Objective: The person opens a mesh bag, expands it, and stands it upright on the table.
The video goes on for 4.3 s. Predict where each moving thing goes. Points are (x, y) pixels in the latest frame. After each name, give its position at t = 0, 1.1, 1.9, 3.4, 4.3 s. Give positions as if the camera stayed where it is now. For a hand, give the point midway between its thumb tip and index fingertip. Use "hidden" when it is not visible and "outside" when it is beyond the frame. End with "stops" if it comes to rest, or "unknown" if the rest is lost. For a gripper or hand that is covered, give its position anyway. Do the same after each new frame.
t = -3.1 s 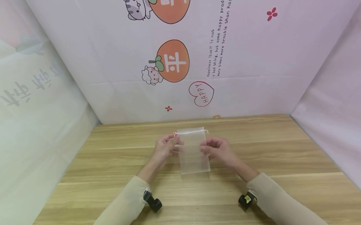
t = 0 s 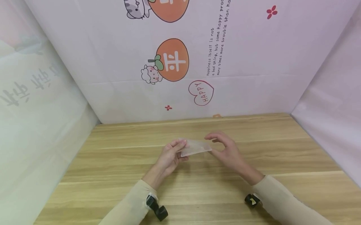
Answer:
translucent white mesh drawstring bag: (195, 148) (197, 146) (197, 154) stops
left hand: (190, 142) (184, 149) (190, 138) stops

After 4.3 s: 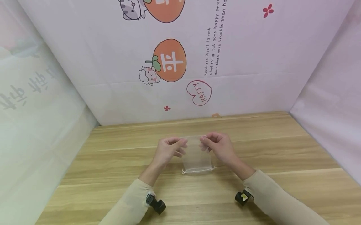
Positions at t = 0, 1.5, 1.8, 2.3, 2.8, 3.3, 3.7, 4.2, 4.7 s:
translucent white mesh drawstring bag: (196, 155) (196, 157) (195, 157) (195, 158) (196, 158) (196, 160) (196, 161) stops
left hand: (190, 141) (192, 143) (192, 144) (192, 144) (192, 142) (192, 140) (195, 144) (194, 147) (193, 148)
right hand: (205, 139) (201, 140) (200, 141) (200, 142) (200, 142) (199, 144) stops

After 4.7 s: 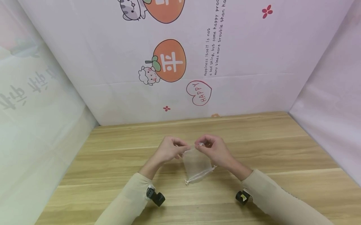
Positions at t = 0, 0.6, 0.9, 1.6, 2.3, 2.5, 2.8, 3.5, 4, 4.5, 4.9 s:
translucent white mesh drawstring bag: (197, 164) (193, 159) (190, 158) (188, 157) (191, 157) (189, 155) (190, 152) (192, 154) (191, 156) stops
left hand: (193, 148) (193, 148) (191, 146) (189, 141) (190, 142) (188, 140) (189, 143) (190, 145) stops

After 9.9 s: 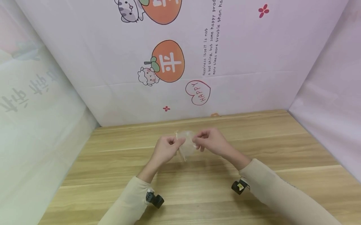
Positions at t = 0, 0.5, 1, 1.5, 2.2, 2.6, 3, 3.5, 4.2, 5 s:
translucent white mesh drawstring bag: (187, 144) (186, 139) (186, 136) (187, 136) (187, 133) (184, 135) (183, 135) (183, 134) stops
left hand: (186, 146) (190, 147) (188, 147) (190, 146) (190, 146) (190, 147) (189, 147) (191, 147) (193, 148) (186, 144)
right hand: (197, 141) (197, 141) (197, 139) (195, 135) (197, 134) (194, 135) (195, 137) (193, 137) (194, 139) (194, 142)

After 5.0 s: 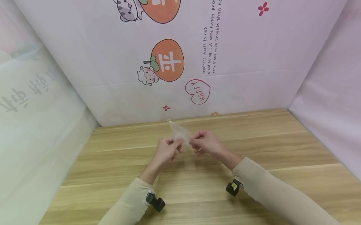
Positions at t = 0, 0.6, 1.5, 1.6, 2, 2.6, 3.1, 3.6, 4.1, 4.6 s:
translucent white mesh drawstring bag: (180, 133) (182, 136) (187, 142) (187, 143) (187, 144) (188, 147) (189, 142) (188, 143) (189, 143) (188, 136)
right hand: (194, 142) (196, 142) (198, 143) (198, 142) (197, 142) (199, 142) (200, 139) (200, 139) (198, 139) (192, 131)

